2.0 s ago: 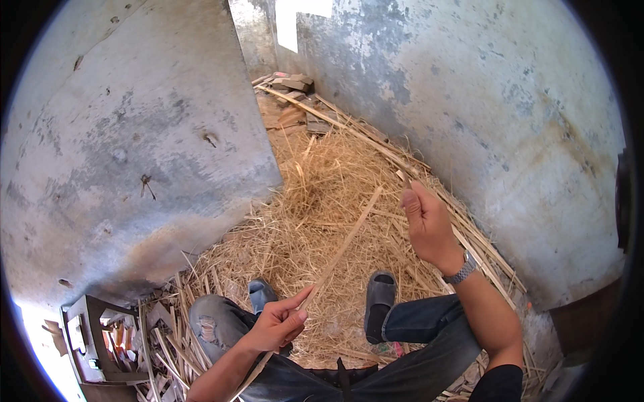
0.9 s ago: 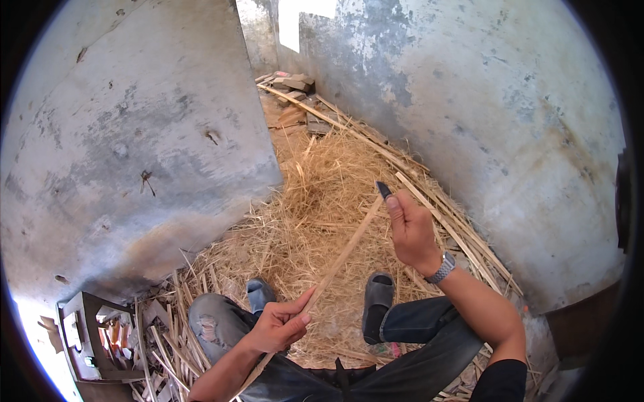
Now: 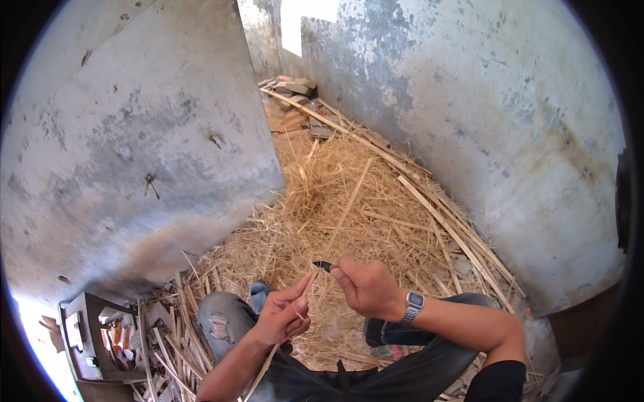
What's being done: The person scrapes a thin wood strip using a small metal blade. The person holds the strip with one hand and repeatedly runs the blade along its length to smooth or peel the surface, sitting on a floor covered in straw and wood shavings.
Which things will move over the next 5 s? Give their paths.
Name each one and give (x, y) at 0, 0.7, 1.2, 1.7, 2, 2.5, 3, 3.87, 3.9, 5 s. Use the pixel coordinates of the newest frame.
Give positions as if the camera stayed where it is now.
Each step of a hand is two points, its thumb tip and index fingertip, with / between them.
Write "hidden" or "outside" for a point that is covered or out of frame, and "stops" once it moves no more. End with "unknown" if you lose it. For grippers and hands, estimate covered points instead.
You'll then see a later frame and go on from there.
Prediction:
thin wood strip: (320, 265) (324, 270) (321, 271) (323, 271) (321, 270) (341, 270) (351, 253) (345, 250) (348, 250) (337, 247)
small metal knife: (326, 266) (352, 224) (323, 271) (351, 223) (346, 225) (373, 200) (398, 172) (382, 181) (389, 174) (339, 236)
left hand: (304, 302)/(316, 274) (306, 299)/(323, 279) (310, 305)/(317, 278) (305, 305)/(317, 277) (300, 304)/(314, 277) (326, 314)/(327, 279) (311, 320)/(329, 306) (298, 307)/(324, 297) (298, 308)/(325, 297) (295, 299)/(324, 296)
right hand: (340, 264)/(348, 266) (368, 225)/(374, 235) (341, 266)/(350, 270) (347, 249)/(357, 258) (342, 255)/(350, 264) (358, 216)/(364, 226) (403, 179)/(402, 194) (391, 189)/(394, 205) (391, 190)/(394, 205) (353, 238)/(364, 249)

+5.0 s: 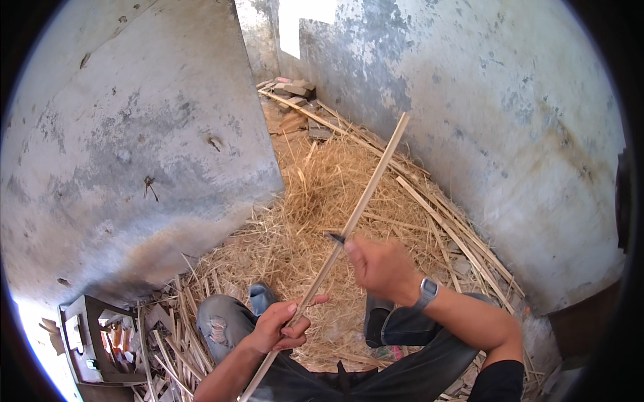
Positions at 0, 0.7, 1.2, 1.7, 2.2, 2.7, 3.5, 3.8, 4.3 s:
thin wood strip: (337, 249) (334, 252) (332, 254) (328, 253) (330, 255) (331, 254) (323, 249) stops
small metal knife: (339, 238) (310, 290) (328, 249) (321, 268) (333, 241) (327, 257) (328, 256) (340, 230) (307, 298)
left hand: (295, 302)/(324, 298) (304, 295)/(329, 288) (300, 296)/(326, 286) (297, 289)/(321, 276) (294, 284)/(321, 269) (293, 283)/(319, 274) (260, 269)/(313, 266) (263, 269)/(321, 268) (258, 270)/(316, 268)
right hand: (353, 241)/(364, 251) (334, 276)/(342, 278) (335, 266)/(346, 272) (332, 270)/(343, 275) (336, 259)/(346, 268) (331, 269)/(341, 276) (334, 264)/(344, 278) (347, 240)/(359, 251) (320, 296)/(333, 304)

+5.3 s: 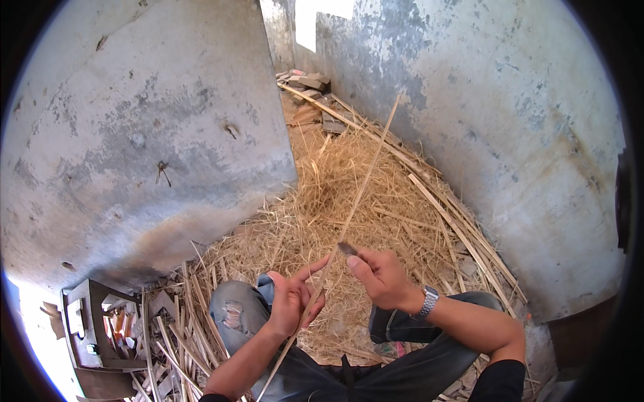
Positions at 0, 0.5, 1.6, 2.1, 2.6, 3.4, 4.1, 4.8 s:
thin wood strip: (340, 241) (344, 244) (352, 238) (342, 241) (349, 239) (324, 236) (346, 248) (342, 238)
small metal knife: (349, 250) (338, 267) (374, 202) (323, 285) (346, 259) (358, 245) (327, 274) (348, 263)
left hand: (267, 271)/(328, 258) (311, 284)/(325, 255) (328, 295)/(336, 263) (319, 290)/(335, 267) (338, 293)/(331, 255) (312, 278)/(319, 250) (314, 274)/(338, 259) (324, 277)/(331, 253)
right hand: (345, 268)/(354, 274) (333, 283)/(349, 286) (380, 213)/(389, 225) (334, 287)/(343, 293) (336, 283)/(347, 279) (352, 269)/(363, 267) (337, 280)/(339, 282) (338, 282)/(344, 275)

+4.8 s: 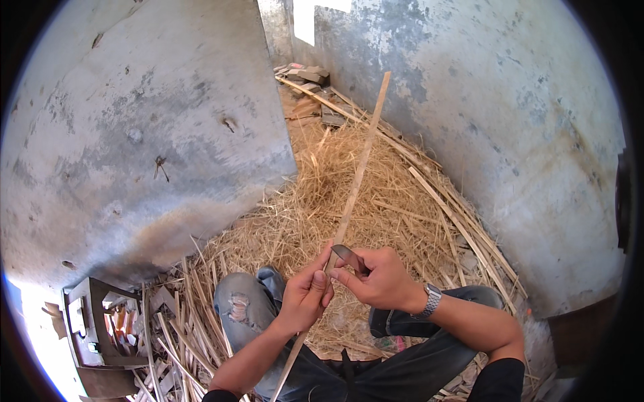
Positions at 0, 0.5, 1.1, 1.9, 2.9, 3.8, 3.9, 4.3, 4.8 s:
thin wood strip: (341, 231) (325, 232) (337, 240) (351, 240) (354, 242) (348, 238) (345, 237) (343, 227) (348, 235)
small metal knife: (347, 256) (331, 310) (359, 231) (329, 267) (338, 283) (356, 224) (341, 246) (342, 247) (339, 270)
left hand: (322, 271)/(330, 246) (316, 267)/(315, 240) (311, 277)/(335, 255) (325, 282)/(341, 256) (344, 295)/(337, 254) (320, 286)/(337, 258) (318, 283)/(335, 255) (313, 282)/(329, 251) (336, 288)/(332, 251)
right hand: (336, 275)/(343, 269) (349, 304)/(349, 301) (355, 251)/(360, 248) (337, 277)/(342, 279) (355, 286)/(354, 282) (367, 232)/(374, 237) (352, 253)/(360, 256) (342, 265)/(347, 270) (338, 280)/(346, 279)

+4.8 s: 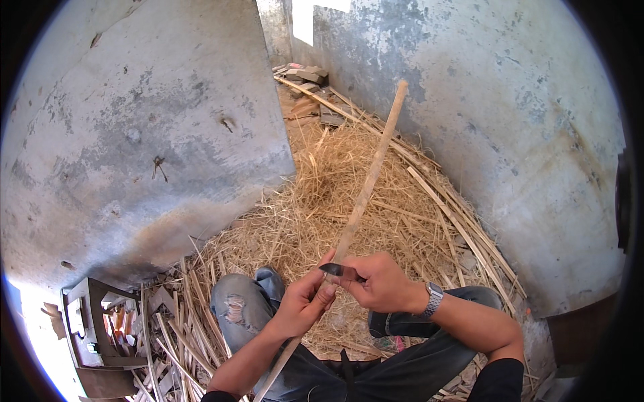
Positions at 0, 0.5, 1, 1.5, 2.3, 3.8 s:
thin wood strip: (347, 235) (321, 228) (348, 239) (352, 248) (377, 264) (343, 271)
small metal knife: (338, 270) (333, 283) (331, 273) (381, 198) (467, 157) hidden
left hand: (335, 288)/(331, 251) (303, 273)/(308, 244) (314, 287)/(331, 262) (322, 300)/(334, 271) (317, 321)/(338, 298) (317, 311)/(329, 288)
right hand: (337, 280)/(345, 279) (339, 303)/(347, 294) (337, 284)/(355, 281) (383, 217)/(397, 226) (446, 167)/(443, 171) (450, 168)/(451, 191)

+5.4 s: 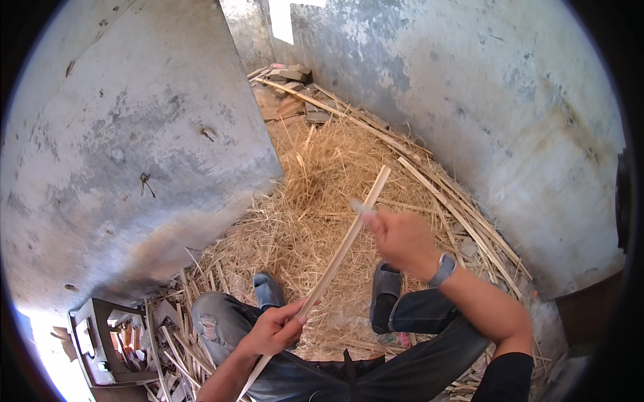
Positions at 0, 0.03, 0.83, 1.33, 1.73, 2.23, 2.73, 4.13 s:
thin wood strip: (327, 276) (327, 277) (317, 304) (315, 292) (304, 293) (291, 331) (312, 386) (304, 338)
small metal knife: (361, 209) (373, 195) (353, 241) (322, 242) (319, 233) (400, 150) (358, 343) (353, 270)
left hand: (304, 320)/(315, 301) (304, 322)/(316, 302) (324, 311)/(333, 281) (322, 296)/(330, 267) (312, 294)/(321, 266) (301, 345)/(309, 304) (313, 392)/(314, 359) (281, 380)/(278, 363)
right hand: (366, 219)/(383, 229) (379, 204)/(394, 217) (356, 240)/(361, 218) (340, 256)/(342, 245) (334, 256)/(340, 249) (406, 167)/(408, 174) (325, 360)/(330, 323) (361, 279)/(367, 290)

